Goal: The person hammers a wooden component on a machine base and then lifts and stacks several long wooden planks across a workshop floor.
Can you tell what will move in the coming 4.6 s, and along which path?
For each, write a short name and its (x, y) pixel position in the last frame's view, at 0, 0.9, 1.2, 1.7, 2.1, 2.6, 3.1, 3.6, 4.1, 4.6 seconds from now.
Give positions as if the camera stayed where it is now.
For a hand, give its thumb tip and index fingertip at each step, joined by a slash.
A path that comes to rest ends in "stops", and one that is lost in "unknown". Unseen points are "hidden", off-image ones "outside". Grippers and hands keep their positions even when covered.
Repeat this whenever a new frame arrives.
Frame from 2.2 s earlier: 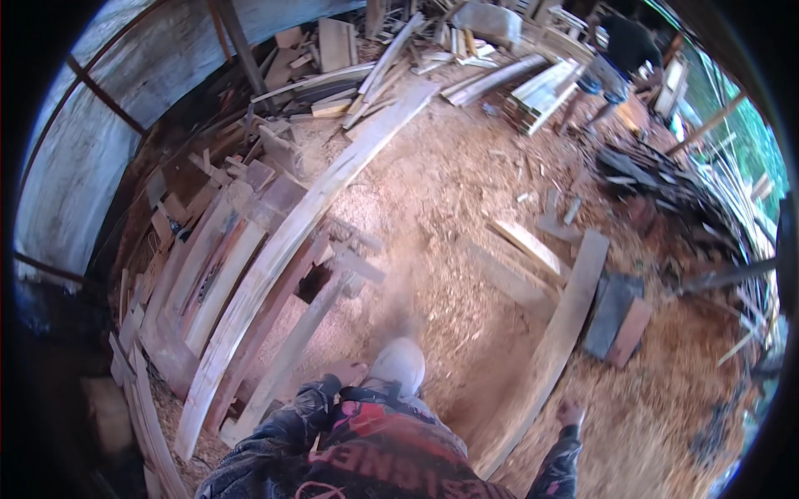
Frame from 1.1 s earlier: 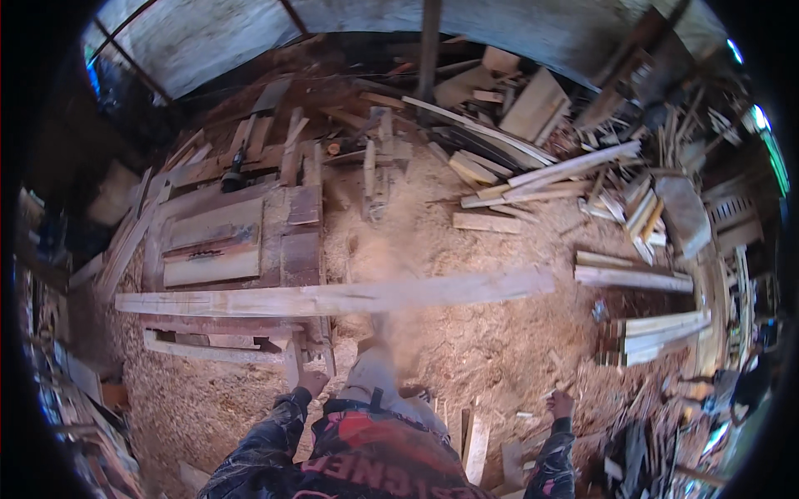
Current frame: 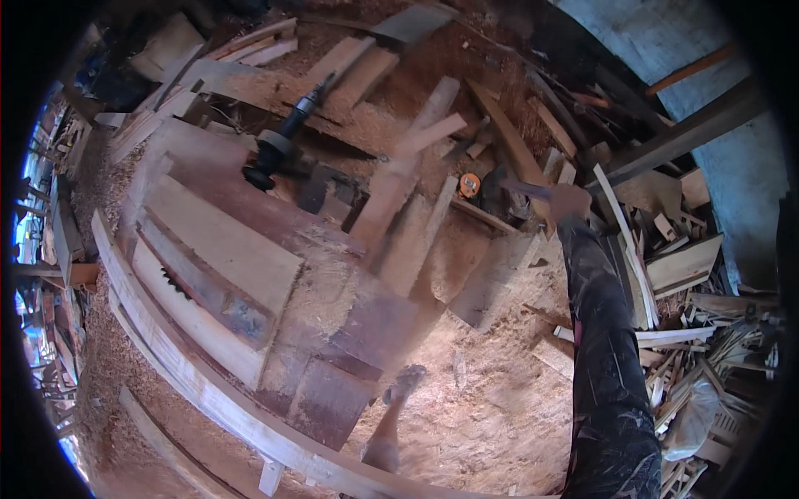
claw hammer with wooden handle: (534, 191) outside outside (120, 469) (76, 349) (66, 245) (82, 210) (116, 187) (151, 181) (157, 168)
left hand: (420, 373)/(423, 367) outside outside (160, 470)/(165, 467) (134, 409)/(135, 404) (83, 313)/(85, 314) (85, 162)/(87, 162) (141, 144)/(146, 138) (182, 145)/(186, 136) (181, 144)/(185, 137)
right hand: (559, 202)/(566, 198) outside outside (141, 459)/(145, 463) (90, 346)/(91, 351) (73, 240)/(75, 242) (85, 201)/(84, 203) (116, 181)/(116, 178) (148, 181)/(150, 176) (153, 175)/(155, 171)

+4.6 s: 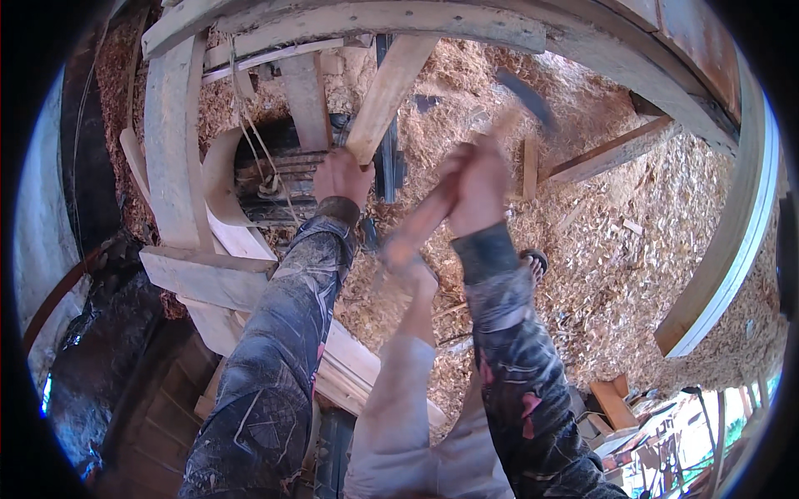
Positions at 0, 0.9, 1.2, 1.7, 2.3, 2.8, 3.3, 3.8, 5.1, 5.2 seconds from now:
claw hammer with wooden handle: (464, 172) (444, 150) (531, 232) (551, 206) (440, 142) (452, 146) (466, 154) (461, 172) (604, 435) (626, 425)
short pale wooden brace: (386, 97) (405, 91) (375, 97) (388, 93) (389, 92) (383, 96) (376, 99) (373, 100) (408, 128) (408, 128)
left hand: (371, 163)/(349, 162) (375, 164)/(351, 161) (362, 167)/(341, 169) (371, 164)/(350, 164) (378, 167)/(356, 165) (376, 166)/(349, 164) (371, 167)/(342, 166) (369, 166)/(341, 167) (554, 419)/(541, 402) (587, 407)/(573, 391)
right hand: (497, 138)/(480, 142) (510, 156)/(497, 159) (557, 205)/(544, 206) (548, 193)/(534, 186) (516, 167)/(496, 175) (501, 173)/(487, 183) (470, 149)/(454, 155) (454, 169)/(445, 179) (606, 428)/(607, 431) (626, 421)/(627, 424)

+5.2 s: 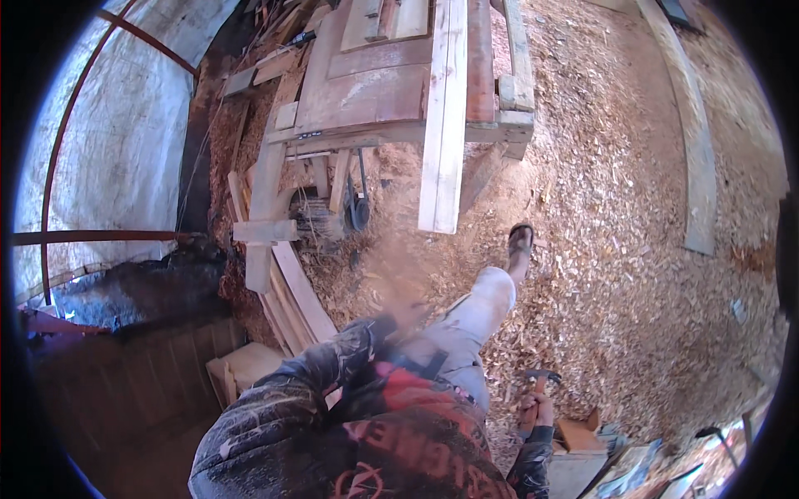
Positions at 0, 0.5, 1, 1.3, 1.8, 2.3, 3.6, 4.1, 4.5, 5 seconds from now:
claw hammer with wooden handle: (533, 399) (655, 349) (709, 154) (701, 80) outside hidden outside outside outside outside
left hand: (425, 310)/(422, 306) (555, 202)/(546, 205) (576, 75)/(567, 83) (575, 50)/(571, 58) outside outside outside outside outside outside
right hand: (532, 393)/(533, 397) (657, 342)/(657, 346) (711, 175)/(713, 178) (699, 71)/(702, 72) outside outside outside outside outside outside

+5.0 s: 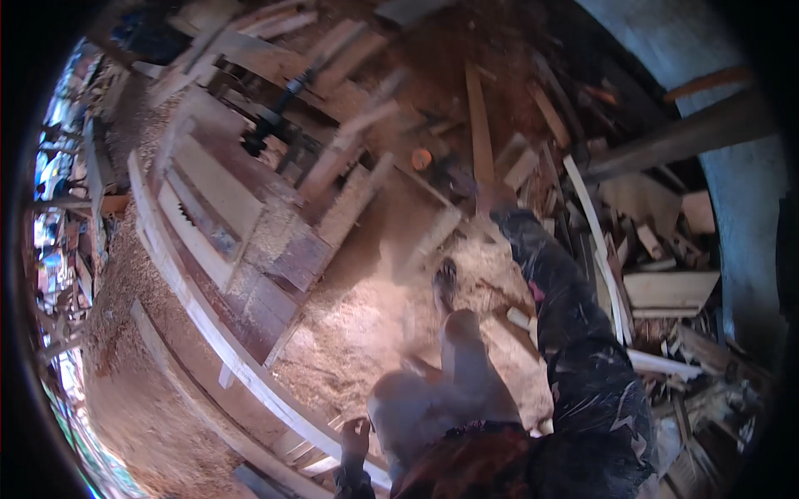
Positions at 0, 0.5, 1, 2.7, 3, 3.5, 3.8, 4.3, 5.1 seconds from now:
left hand: (369, 421)/(364, 419) (302, 230)/(294, 216) (290, 185)/(278, 171) (241, 163)/(233, 159) (240, 163)/(231, 159) (240, 163)/(232, 159) stops
right hand: (479, 192)/(482, 183) (473, 272)/(475, 276) (480, 262)/(483, 262) (241, 92)/(243, 91) (239, 94)/(241, 92) (237, 94)/(240, 94) (239, 92)/(242, 91) (237, 93)/(241, 92) (239, 97)/(243, 99)

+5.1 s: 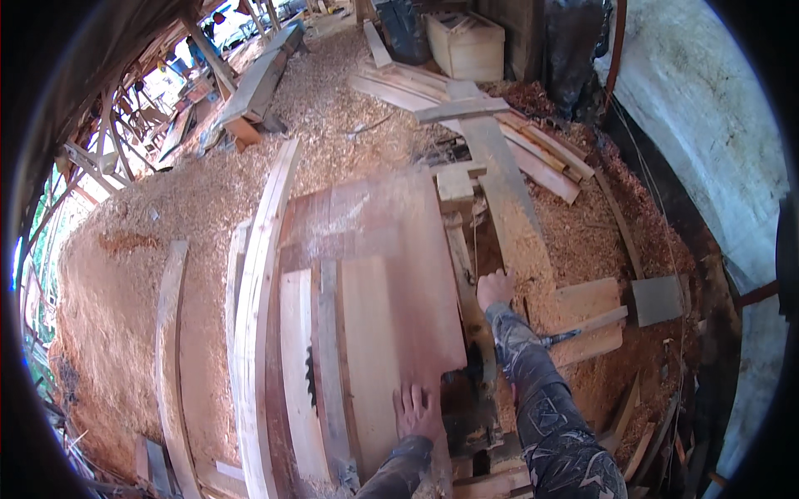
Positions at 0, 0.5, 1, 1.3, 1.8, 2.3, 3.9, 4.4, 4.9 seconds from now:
left hand: (432, 408)/(427, 389) (427, 408)/(422, 389) (424, 382)/(420, 362) (423, 462)/(422, 452) outside unknown
right hand: (486, 281)/(487, 285) (505, 280)/(508, 281) outside outside outside outside outside outside outside

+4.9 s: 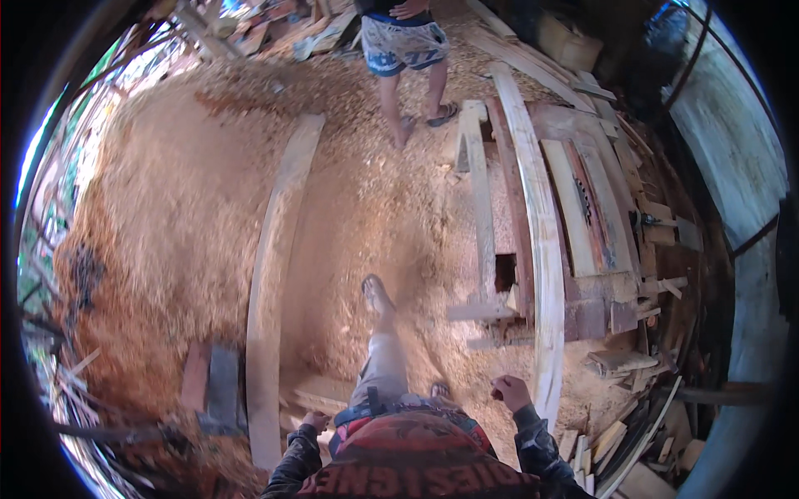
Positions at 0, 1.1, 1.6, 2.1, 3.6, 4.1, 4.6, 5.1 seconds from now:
left hand: (329, 415)/(328, 418) (323, 134)/(321, 137) (379, 59)/(378, 60) (456, 28)/(456, 29) (551, 109)/(552, 112) stops
right hand: (496, 380)/(493, 387) (450, 92)/(452, 99) (472, 41)/(471, 47) (497, 44)/(492, 46) (532, 91)/(531, 93) (548, 106)/(548, 110) stops

